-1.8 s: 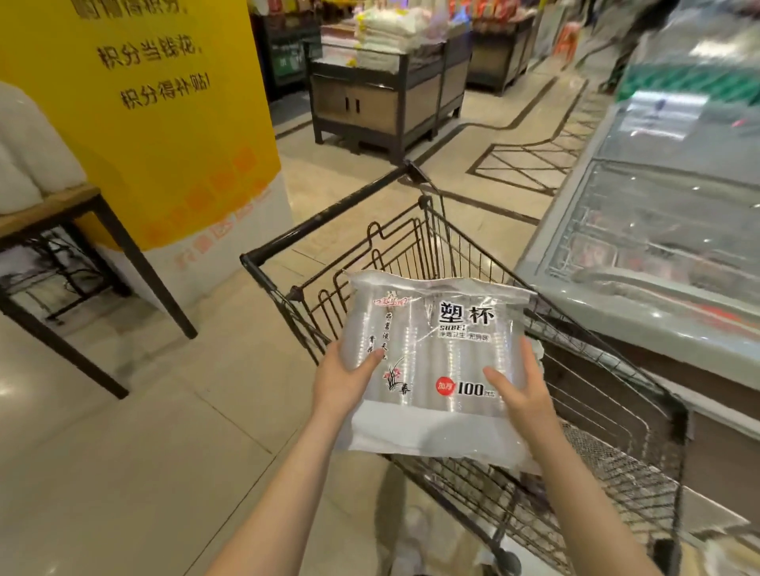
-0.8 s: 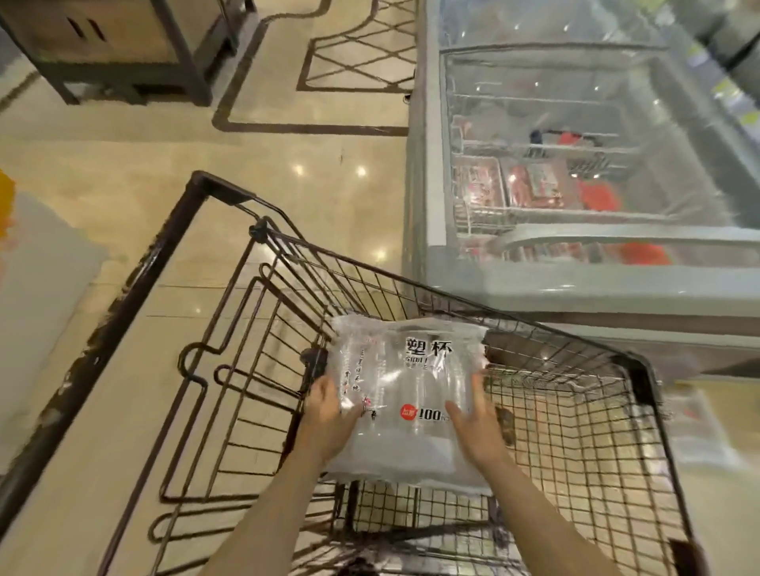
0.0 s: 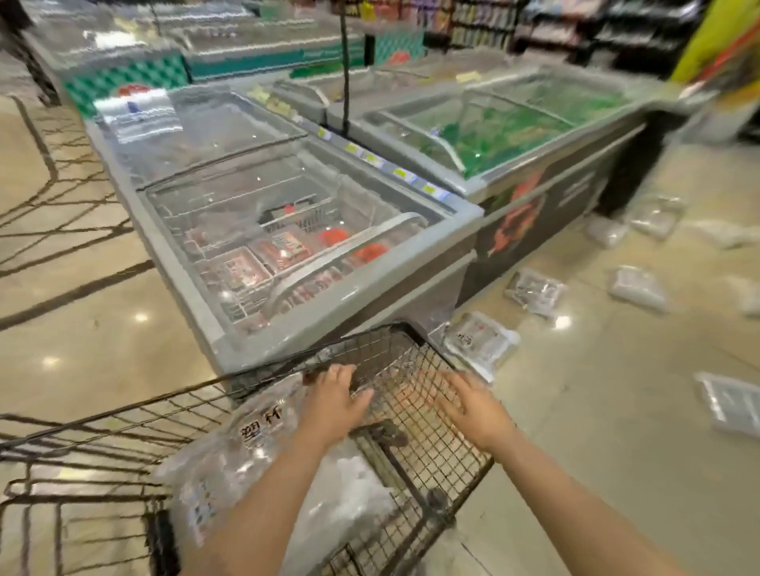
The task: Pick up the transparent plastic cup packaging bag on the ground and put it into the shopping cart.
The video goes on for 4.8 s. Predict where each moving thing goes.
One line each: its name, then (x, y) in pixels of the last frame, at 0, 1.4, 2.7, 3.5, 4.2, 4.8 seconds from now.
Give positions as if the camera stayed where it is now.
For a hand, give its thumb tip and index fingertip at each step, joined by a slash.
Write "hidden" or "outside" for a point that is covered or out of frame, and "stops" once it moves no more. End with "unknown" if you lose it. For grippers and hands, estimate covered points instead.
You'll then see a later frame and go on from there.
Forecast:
clear bag of plastic cups: (731, 404) (731, 404) (731, 404) (731, 404) (740, 410) (755, 379)
left hand: (371, 386)/(356, 363) outside outside outside (732, 389)/(711, 384) (749, 352)/(739, 347)
right hand: (435, 394)/(439, 364) outside outside outside outside outside

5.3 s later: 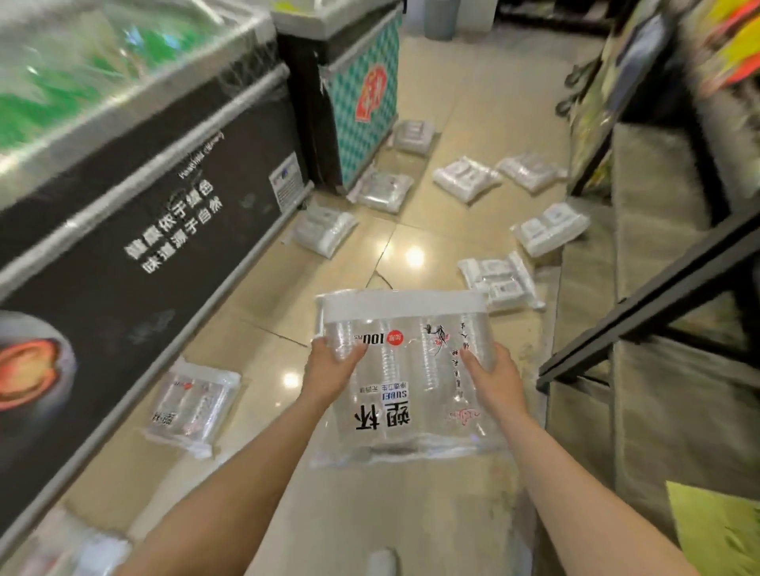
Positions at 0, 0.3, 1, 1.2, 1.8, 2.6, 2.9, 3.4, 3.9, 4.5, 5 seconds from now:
clear bag of plastic cups: (406, 375) (343, 318) (33, 463) outside hidden hidden hidden hidden hidden hidden hidden
left hand: (365, 344)/(336, 340) (274, 288)/(245, 282) outside outside unknown
right hand: (461, 344)/(489, 341) (405, 279)/(435, 270) (64, 352)/(103, 313) outside unknown

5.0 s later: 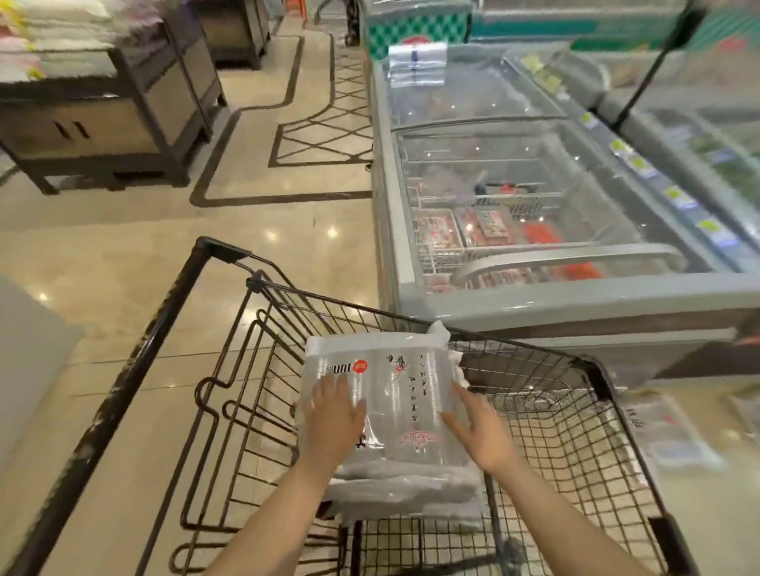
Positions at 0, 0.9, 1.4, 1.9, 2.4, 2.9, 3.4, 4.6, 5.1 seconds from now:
clear bag of plastic cups: (386, 410) (412, 399) stops
clear bag of plastic cups: (663, 431) (663, 431) (663, 431) (663, 431) (663, 431) (663, 431) (664, 433) outside outside
left hand: (364, 395)/(343, 370) outside outside outside outside outside/(756, 438) (663, 456)/(639, 442) outside outside
right hand: (439, 410)/(452, 378) outside outside outside outside outside (727, 455)/(718, 447) outside outside

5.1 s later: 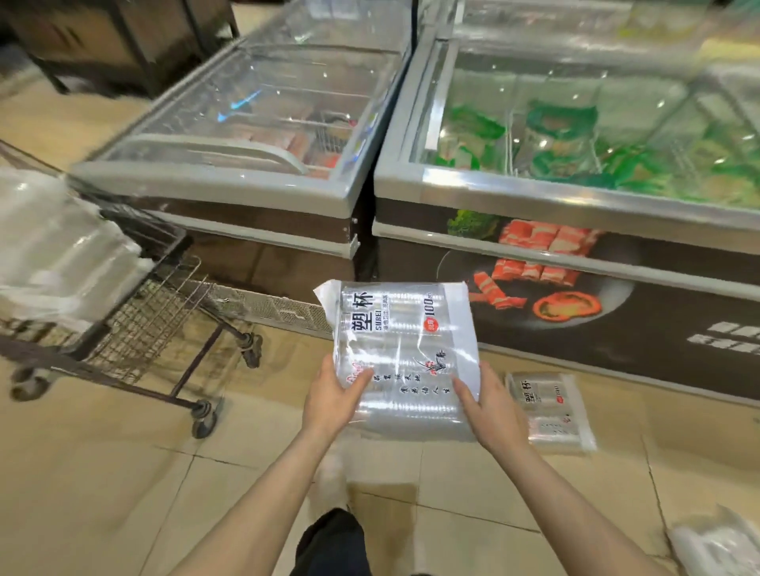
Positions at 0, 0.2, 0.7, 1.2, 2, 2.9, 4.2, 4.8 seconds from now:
clear bag of plastic cups: (401, 359) (360, 373) (152, 453) outside outside outside outside hidden
left hand: (373, 368)/(340, 351) (325, 390)/(288, 371) (78, 493)/(54, 453) outside outside outside outside outside
right hand: (458, 378)/(472, 363) (420, 389)/(431, 368) (201, 472)/(234, 428) outside/(30, 417) outside outside outside outside

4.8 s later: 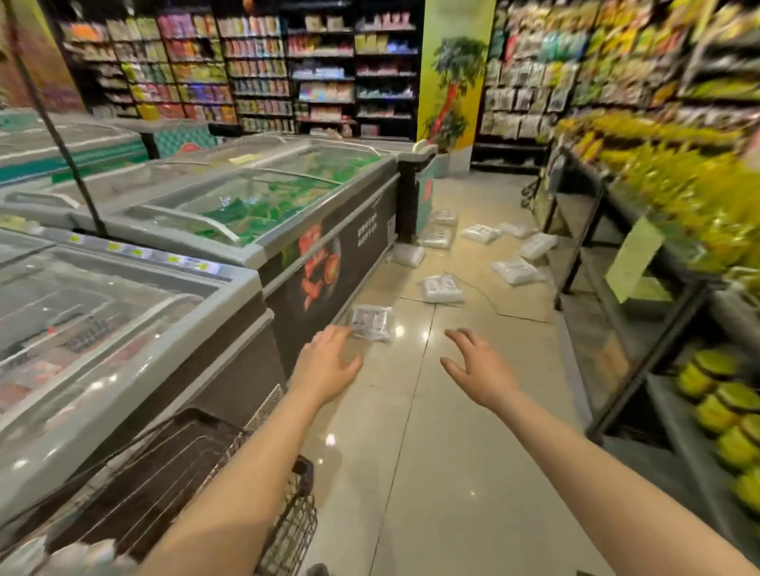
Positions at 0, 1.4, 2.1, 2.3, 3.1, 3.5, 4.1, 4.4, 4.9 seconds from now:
clear bag of plastic cups: (372, 322) (372, 322) (372, 322) (372, 322) (372, 322) (370, 320) (379, 291) (387, 246) (395, 198)
left hand: (360, 354)/(351, 328) (489, 202)/(490, 194) (399, 215)/(399, 212) (383, 220)/(382, 219) (366, 282)/(362, 282) (361, 317)/(350, 312) (371, 283)/(358, 283) (377, 235)/(370, 241) (385, 185)/(379, 192)
right hand: (443, 356)/(447, 329) (531, 203)/(543, 195) (444, 212)/(451, 210) (424, 221)/(432, 219) (392, 282)/(398, 284) (383, 317)/(392, 321) (391, 285)/(398, 294) (402, 241)/(410, 245) (411, 193)/(427, 196)

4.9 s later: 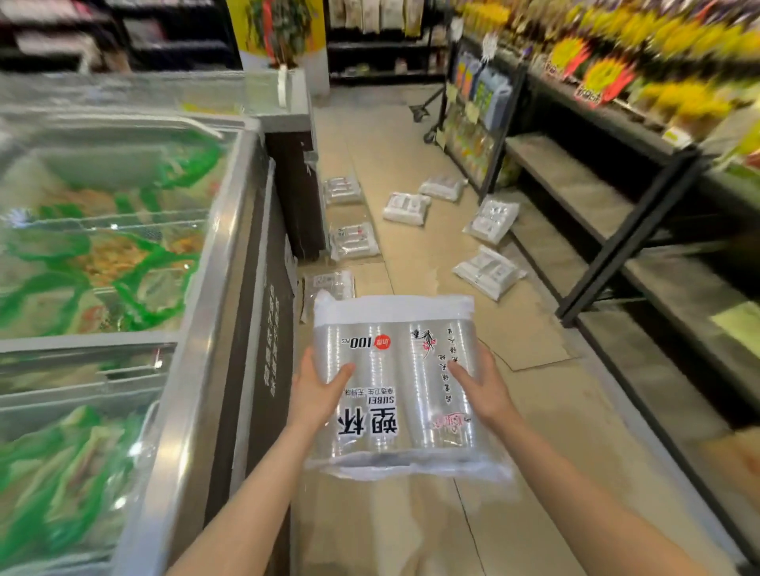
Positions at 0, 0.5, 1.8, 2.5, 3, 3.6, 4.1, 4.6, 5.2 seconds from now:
clear bag of plastic cups: (401, 386) (529, 340) outside hidden hidden hidden hidden hidden hidden
left hand: (356, 359)/(320, 346) (478, 297)/(440, 272) outside unknown
right hand: (448, 362)/(478, 341) (593, 323)/(623, 308) outside unknown

